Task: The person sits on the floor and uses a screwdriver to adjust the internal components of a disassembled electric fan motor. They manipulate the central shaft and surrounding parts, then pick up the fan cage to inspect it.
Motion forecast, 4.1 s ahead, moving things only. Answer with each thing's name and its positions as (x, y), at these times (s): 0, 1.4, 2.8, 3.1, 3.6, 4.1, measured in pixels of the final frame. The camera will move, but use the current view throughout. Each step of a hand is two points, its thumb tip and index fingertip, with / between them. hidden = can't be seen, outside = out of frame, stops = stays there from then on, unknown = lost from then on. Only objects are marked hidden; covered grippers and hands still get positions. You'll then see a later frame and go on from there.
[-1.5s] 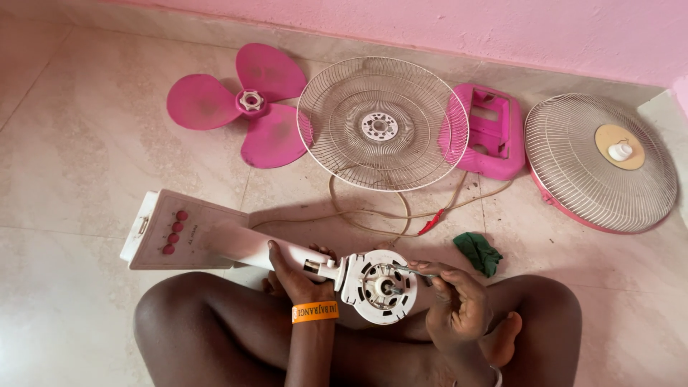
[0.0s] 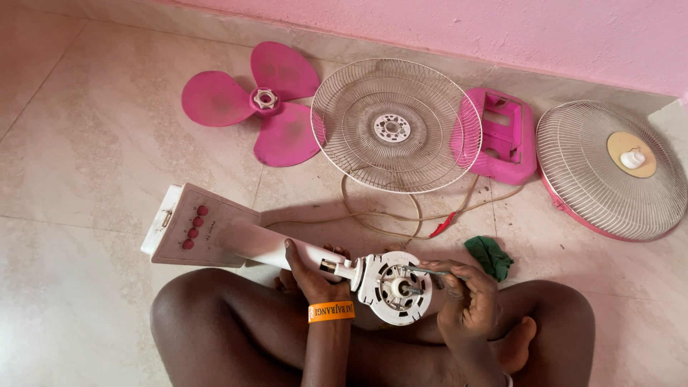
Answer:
thin metal screwdriver: (429, 271) (429, 273) (431, 274) (434, 282) (436, 277) (443, 287)
right hand: (448, 276)/(456, 267) (435, 272)/(449, 267) (442, 280)/(438, 270) (428, 280)/(434, 275) (434, 276)/(445, 272) (431, 275)/(458, 292)

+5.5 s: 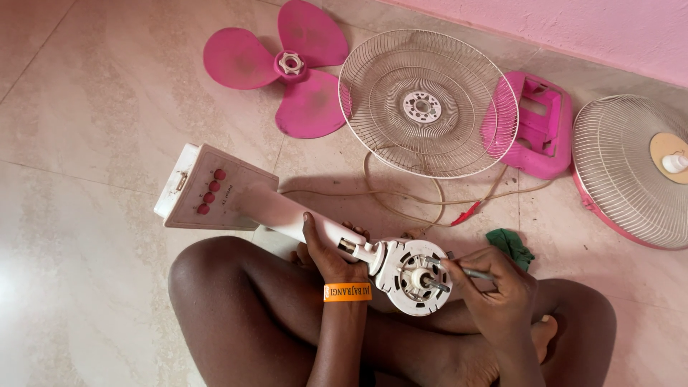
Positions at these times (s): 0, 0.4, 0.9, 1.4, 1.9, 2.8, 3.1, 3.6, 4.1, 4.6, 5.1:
thin metal screwdriver: (460, 270) (464, 281) (461, 276) (452, 259) (460, 259) (449, 257) (449, 253) (454, 249) (440, 244) (452, 238) (448, 247)
right hand: (451, 262)/(465, 268) (446, 260)/(470, 282) (444, 257)/(465, 277) (456, 263)/(451, 245) (465, 263)/(467, 242) (483, 258)/(467, 260) (471, 249)/(461, 238) (469, 239)/(467, 228) (457, 235)/(454, 225) (469, 230)/(458, 214) (449, 247)/(442, 244)

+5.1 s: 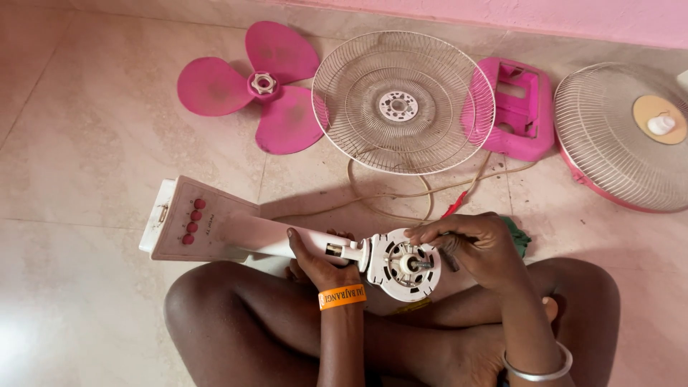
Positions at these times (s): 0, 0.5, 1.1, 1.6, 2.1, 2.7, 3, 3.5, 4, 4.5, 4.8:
thin metal screwdriver: (430, 236) (435, 232) (521, 224) (479, 218) (430, 220) (426, 221) (426, 221) hidden hidden hidden hidden
left hand: (288, 230)/(309, 228) (286, 230)/(310, 227) (303, 228)/(311, 228) (318, 226)/(318, 230) stops
right hand: (431, 237)/(423, 234) (441, 225)/(438, 218) (545, 213)/(547, 202) (473, 209)/(471, 201) (427, 225)/(426, 220) (427, 225)/(425, 219) (426, 225)/(426, 222) (398, 200)/(388, 194) (386, 196)/(383, 189) (384, 195)/(386, 193) (397, 189)/(396, 179)

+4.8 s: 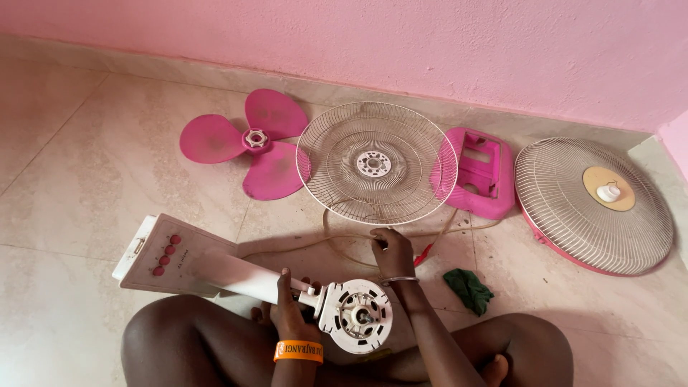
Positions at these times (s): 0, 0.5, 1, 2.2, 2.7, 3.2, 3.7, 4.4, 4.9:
small metal screw: hidden (377, 244) (383, 268) (372, 310) (372, 309) hidden hidden hidden hidden
right hand: (372, 241)/(372, 232) (378, 250)/(377, 242) (381, 273)/(379, 263) (378, 317)/(375, 308) (376, 315)/(377, 306) (381, 314)/(381, 312) (385, 309)/(381, 306) (380, 311)/(378, 304) (374, 319)/(373, 310)

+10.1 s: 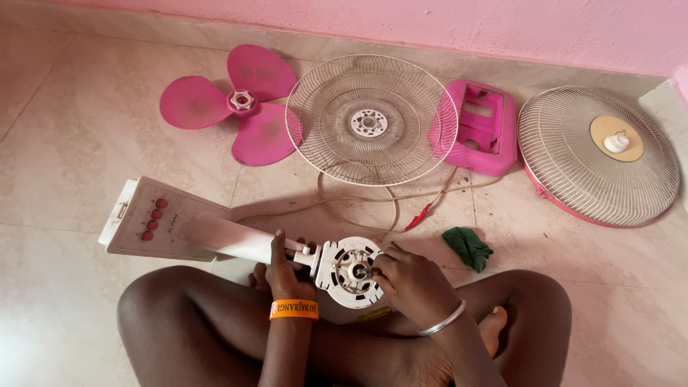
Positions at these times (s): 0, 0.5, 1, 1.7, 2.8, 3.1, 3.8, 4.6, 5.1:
thin metal screwdriver: hidden hidden (414, 258) (390, 248) (391, 278) stops
right hand: (374, 277)/(378, 272) (370, 281)/(382, 270) (429, 244)/(430, 238) (391, 244)/(398, 247) (418, 286)/(421, 277) (405, 287)/(407, 280) (393, 287)/(399, 280) (392, 282)/(401, 276) (388, 279)/(397, 275)

